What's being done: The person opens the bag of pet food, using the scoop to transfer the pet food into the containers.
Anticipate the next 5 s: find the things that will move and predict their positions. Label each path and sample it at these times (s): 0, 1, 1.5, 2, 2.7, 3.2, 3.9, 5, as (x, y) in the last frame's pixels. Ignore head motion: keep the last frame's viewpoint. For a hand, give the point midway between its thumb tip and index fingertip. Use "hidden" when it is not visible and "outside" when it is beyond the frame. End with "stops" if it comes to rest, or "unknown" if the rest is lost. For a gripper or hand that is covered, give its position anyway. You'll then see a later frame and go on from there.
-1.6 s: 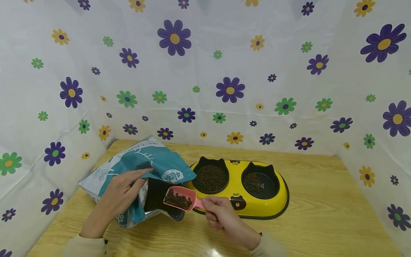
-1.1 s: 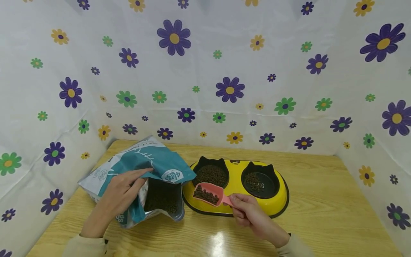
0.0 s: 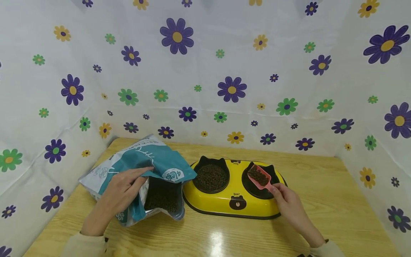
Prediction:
pink plastic scoop: (261, 178) (270, 178) (270, 179) (270, 180) (270, 181) (230, 198) (188, 201) (173, 197)
right hand: (260, 184) (266, 187) (267, 189) (267, 189) (268, 188) (237, 201) (195, 204) (175, 208)

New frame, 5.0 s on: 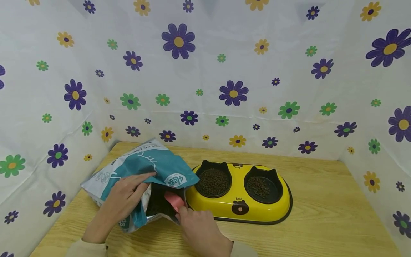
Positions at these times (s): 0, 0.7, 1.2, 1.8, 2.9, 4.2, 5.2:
pink plastic scoop: (175, 202) (175, 205) (170, 206) (172, 202) (209, 192) (271, 184) (261, 182)
right hand: (177, 213) (174, 209) (171, 206) (181, 203) (219, 197) (269, 188) (261, 190)

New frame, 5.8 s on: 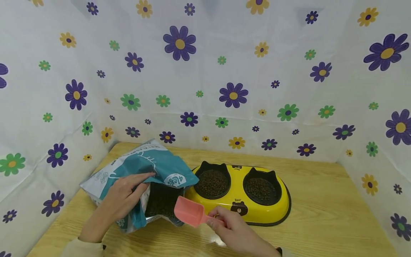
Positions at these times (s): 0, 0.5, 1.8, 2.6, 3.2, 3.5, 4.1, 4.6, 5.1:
pink plastic scoop: (191, 213) (170, 203) (175, 209) (171, 207) (176, 204) (187, 200) (237, 178) (265, 175) (273, 182)
right hand: (201, 216) (178, 212) (177, 209) (177, 208) (187, 207) (197, 203) (241, 188) (264, 184) (271, 187)

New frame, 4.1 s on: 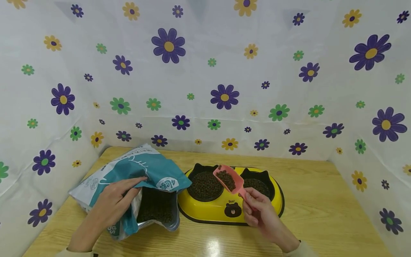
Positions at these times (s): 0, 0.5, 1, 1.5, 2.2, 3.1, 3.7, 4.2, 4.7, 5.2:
pink plastic scoop: (230, 180) (257, 175) (266, 182) (267, 184) (266, 183) (197, 210) (171, 209) (168, 204) (166, 199) (166, 207)
left hand: (142, 177) (142, 177) (142, 177) (141, 177) (141, 177) (142, 178) (142, 182) stops
right hand: (234, 189) (257, 185) (264, 187) (264, 191) (264, 192) (209, 215) (179, 215) (176, 212) (174, 208) (172, 214)

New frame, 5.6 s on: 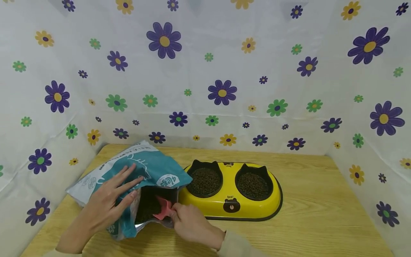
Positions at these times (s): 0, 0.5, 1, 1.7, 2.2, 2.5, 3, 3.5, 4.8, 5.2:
pink plastic scoop: (164, 208) (162, 210) (164, 207) (162, 205) (163, 208) (171, 207) (204, 198) (243, 188) (264, 184) (264, 184)
right hand: (168, 211) (170, 213) (176, 211) (176, 211) (178, 213) (186, 213) (214, 205) (247, 198) (265, 191) (265, 193)

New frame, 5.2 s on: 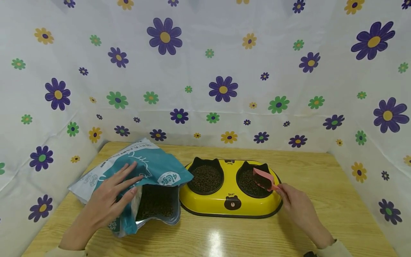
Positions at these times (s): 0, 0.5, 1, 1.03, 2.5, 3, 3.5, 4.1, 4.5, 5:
pink plastic scoop: (265, 180) (264, 179) (263, 179) (263, 179) (249, 187) (231, 198) (216, 208) (190, 213) (177, 211) (170, 205)
right hand: (266, 188) (265, 189) (264, 188) (264, 188) (251, 192) (237, 203) (225, 210) (202, 215) (187, 215) (177, 212)

